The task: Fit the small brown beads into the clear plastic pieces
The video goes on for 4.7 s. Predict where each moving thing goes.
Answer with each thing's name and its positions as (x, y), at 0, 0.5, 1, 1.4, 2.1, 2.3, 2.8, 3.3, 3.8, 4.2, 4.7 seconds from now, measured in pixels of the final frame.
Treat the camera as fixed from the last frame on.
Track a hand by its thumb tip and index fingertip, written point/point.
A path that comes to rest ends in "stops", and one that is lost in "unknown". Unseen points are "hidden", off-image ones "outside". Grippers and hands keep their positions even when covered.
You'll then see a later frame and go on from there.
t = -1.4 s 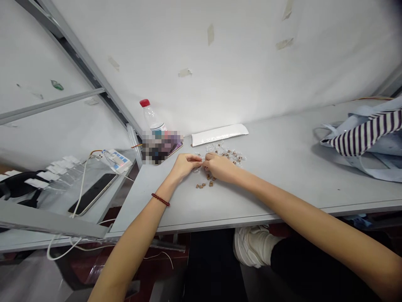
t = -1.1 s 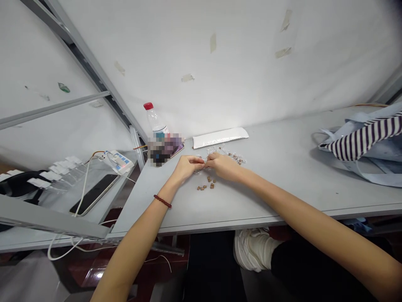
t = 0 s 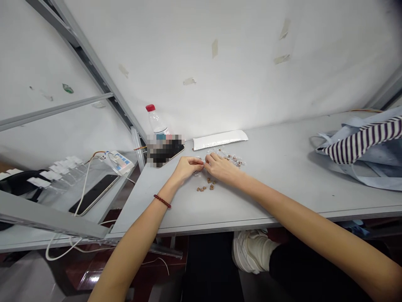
clear plastic piece: (203, 164) (205, 159) (206, 160) (204, 162) (208, 161) (211, 160) (209, 159) hidden hidden hidden hidden
small brown bead: hidden hidden hidden hidden hidden hidden hidden hidden (209, 180) (208, 179) (209, 165)
left hand: (206, 168)/(204, 164) (206, 159)/(205, 157) (208, 159)/(207, 158) (212, 166)/(212, 156) (212, 166)/(214, 161) (210, 162)/(213, 165) (198, 159)/(201, 159) (194, 162)/(196, 156) (197, 164)/(196, 162) (198, 164)/(196, 164) (202, 163)/(200, 167)
right hand: (210, 166)/(207, 166) (208, 161)/(206, 163) (207, 162)/(207, 169) (209, 159)/(210, 166) (208, 160)/(211, 167) (209, 159)/(211, 165) (214, 156)/(212, 157) (199, 175)/(199, 173) (216, 171)/(205, 175) (212, 177)/(206, 182) (213, 164)/(208, 165)

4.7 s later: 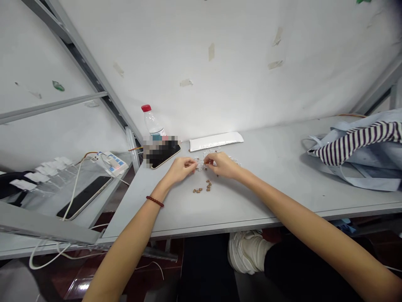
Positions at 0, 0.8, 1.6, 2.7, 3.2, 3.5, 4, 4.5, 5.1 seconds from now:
clear plastic piece: (198, 164) (202, 163) (202, 163) (204, 159) (209, 159) (210, 160) hidden hidden hidden
clear plastic piece: hidden hidden hidden hidden hidden hidden (183, 155) (196, 159) (200, 160)
small brown bead: hidden hidden hidden hidden hidden (210, 183) (209, 183) (206, 173) (203, 160)
left hand: (198, 164)/(197, 168) (203, 164)/(203, 166) (205, 165)/(203, 165) (205, 159)/(204, 157) (188, 162)/(190, 159) (194, 163)/(195, 160) (184, 153)/(183, 149) (197, 156)/(193, 156) (202, 158)/(199, 157)
right hand: (209, 164)/(205, 166) (209, 163)/(204, 166) (206, 165)/(204, 165) (206, 162)/(206, 161) (214, 161)/(213, 160) (214, 162)/(212, 163) (212, 182)/(207, 184) (212, 177)/(209, 180) (204, 161)/(204, 159)

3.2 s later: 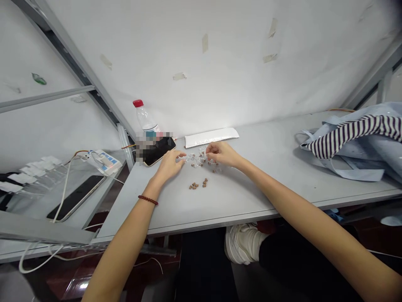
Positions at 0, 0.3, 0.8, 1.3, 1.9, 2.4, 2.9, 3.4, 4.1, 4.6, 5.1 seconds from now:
clear plastic piece: hidden hidden (178, 152) (191, 156) (195, 157) (197, 158) (198, 159) (196, 159) (199, 160) hidden hidden
small brown bead: hidden (206, 180) (205, 180) (202, 170) (198, 157) (199, 157) (199, 159) hidden hidden hidden hidden
left hand: (184, 159)/(186, 157) (190, 160)/(190, 157) (180, 151)/(178, 147) (193, 153)/(189, 153) (197, 154)/(194, 154) (198, 156)/(195, 155) (199, 158)/(197, 157) (198, 157)/(197, 155) (186, 158)/(188, 153) (190, 156)/(192, 155) (184, 157)/(184, 158)
right hand: (209, 157)/(208, 156) (209, 158)/(208, 159) (208, 179)/(203, 181) (208, 173)/(205, 177) (199, 157)/(199, 156) (199, 157)/(200, 157) (199, 159)/(200, 159) (198, 161)/(200, 161) (204, 165)/(202, 167) (203, 174)/(199, 176) (207, 185)/(201, 184)

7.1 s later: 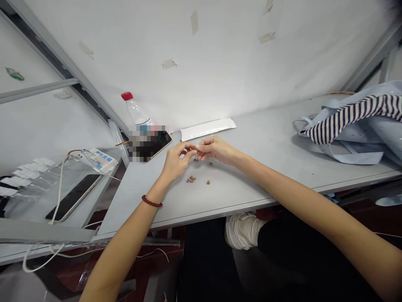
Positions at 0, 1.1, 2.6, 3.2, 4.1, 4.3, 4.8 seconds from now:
clear plastic piece: (197, 150) (202, 139) hidden hidden hidden hidden hidden
clear plastic piece: hidden hidden hidden (194, 140) (191, 155) stops
small brown bead: hidden (193, 178) (194, 177) (194, 177) (189, 161) stops
left hand: (196, 150)/(197, 150) (198, 159)/(197, 159) (195, 182)/(195, 178) (196, 181)/(194, 179) (192, 161)/(187, 164) (193, 159)/(188, 162) (193, 159)/(186, 165)
right hand: (195, 148)/(199, 152) (204, 138)/(206, 139) (218, 134)/(214, 135) (203, 141)/(197, 145) (198, 157)/(192, 154) (196, 158)/(190, 156) (195, 157)/(189, 157)

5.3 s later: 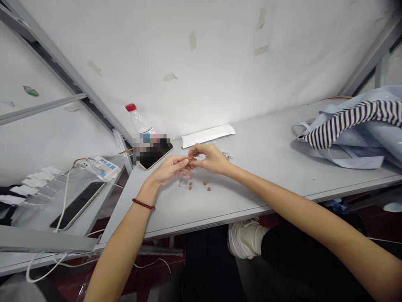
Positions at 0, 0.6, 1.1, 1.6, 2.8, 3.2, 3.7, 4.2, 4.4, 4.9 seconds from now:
clear plastic piece: (190, 160) (195, 150) (201, 149) hidden hidden hidden hidden hidden hidden hidden
clear plastic piece: hidden hidden hidden hidden (206, 143) (197, 153) (196, 157) (195, 158) (195, 158) (193, 156)
small brown bead: hidden (190, 184) (190, 184) (190, 183) (192, 168) (193, 157) (195, 157) hidden hidden hidden
left hand: (191, 160)/(195, 166) (181, 182)/(176, 179) (192, 163)/(190, 163) (191, 183)/(190, 180) (193, 169)/(191, 170) (197, 161)/(193, 156) (198, 158)/(197, 156) (199, 160)/(196, 161) (199, 158)/(194, 158) (198, 157)/(189, 159)
right hand: (192, 162)/(190, 159) (200, 151)/(194, 151) (208, 149)/(200, 151) (209, 151)/(200, 153) (208, 144)/(205, 144) (199, 152)/(199, 152) (199, 160)/(198, 164) (196, 161)/(196, 167) (196, 160)/(195, 165) (194, 160)/(191, 161)

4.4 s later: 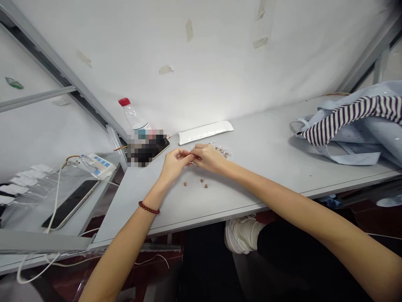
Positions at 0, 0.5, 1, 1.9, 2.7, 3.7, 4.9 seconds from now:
small brown bead: (185, 184) (185, 184) (185, 184) (187, 180) (189, 154) (197, 156) (191, 156)
clear plastic piece: hidden hidden hidden (210, 140) (191, 154) hidden hidden
left hand: (196, 155)/(191, 155) (195, 154)/(185, 156) (197, 161)/(195, 161) (187, 183)/(188, 182) (192, 154)/(189, 153) (199, 159)/(196, 158) (189, 158)/(195, 157)
right hand: (193, 157)/(192, 162) (191, 157)/(188, 158) (219, 143)/(212, 146) (215, 146)/(210, 142) (191, 155)/(193, 151) (237, 174)/(233, 181) (193, 159)/(192, 163)

